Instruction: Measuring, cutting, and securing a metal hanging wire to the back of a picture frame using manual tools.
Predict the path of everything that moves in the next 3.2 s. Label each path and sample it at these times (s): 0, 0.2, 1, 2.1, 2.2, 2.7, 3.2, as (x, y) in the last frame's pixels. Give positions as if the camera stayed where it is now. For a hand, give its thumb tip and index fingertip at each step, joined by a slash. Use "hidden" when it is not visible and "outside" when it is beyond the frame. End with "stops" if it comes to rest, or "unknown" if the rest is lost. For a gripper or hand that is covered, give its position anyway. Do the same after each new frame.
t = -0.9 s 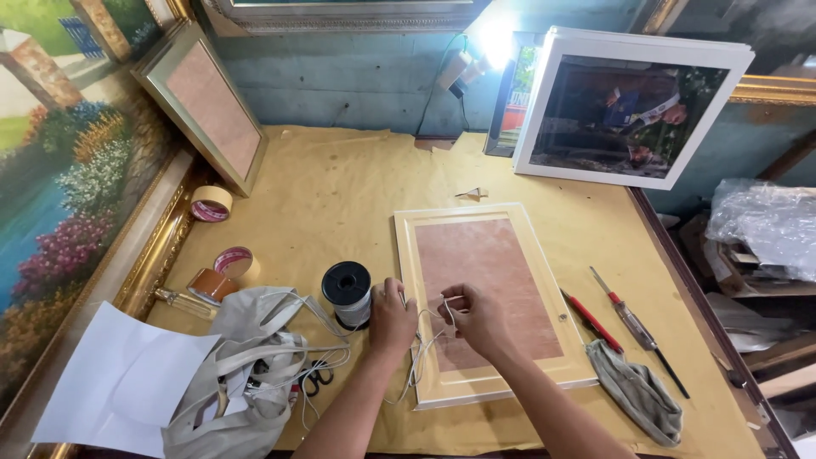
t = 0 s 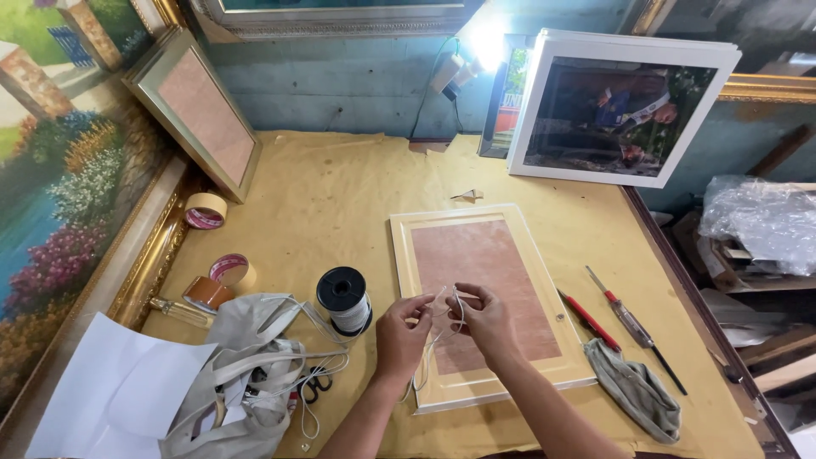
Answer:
white hanging wire: (433, 337) (442, 332) (447, 324) (481, 314) (476, 317) (463, 296) (463, 309)
left hand: (428, 310)/(435, 295) (441, 316)/(447, 298) (440, 321)/(440, 293) (437, 304)/(445, 315) (434, 295)/(446, 312) (461, 321)/(459, 338) (416, 335)/(412, 330)
right hand: (451, 297)/(453, 288) (453, 298)/(454, 291) (460, 301)/(472, 284) (537, 253)/(539, 236) (510, 287)/(511, 273) (471, 277)/(463, 277) (548, 265)/(530, 262)

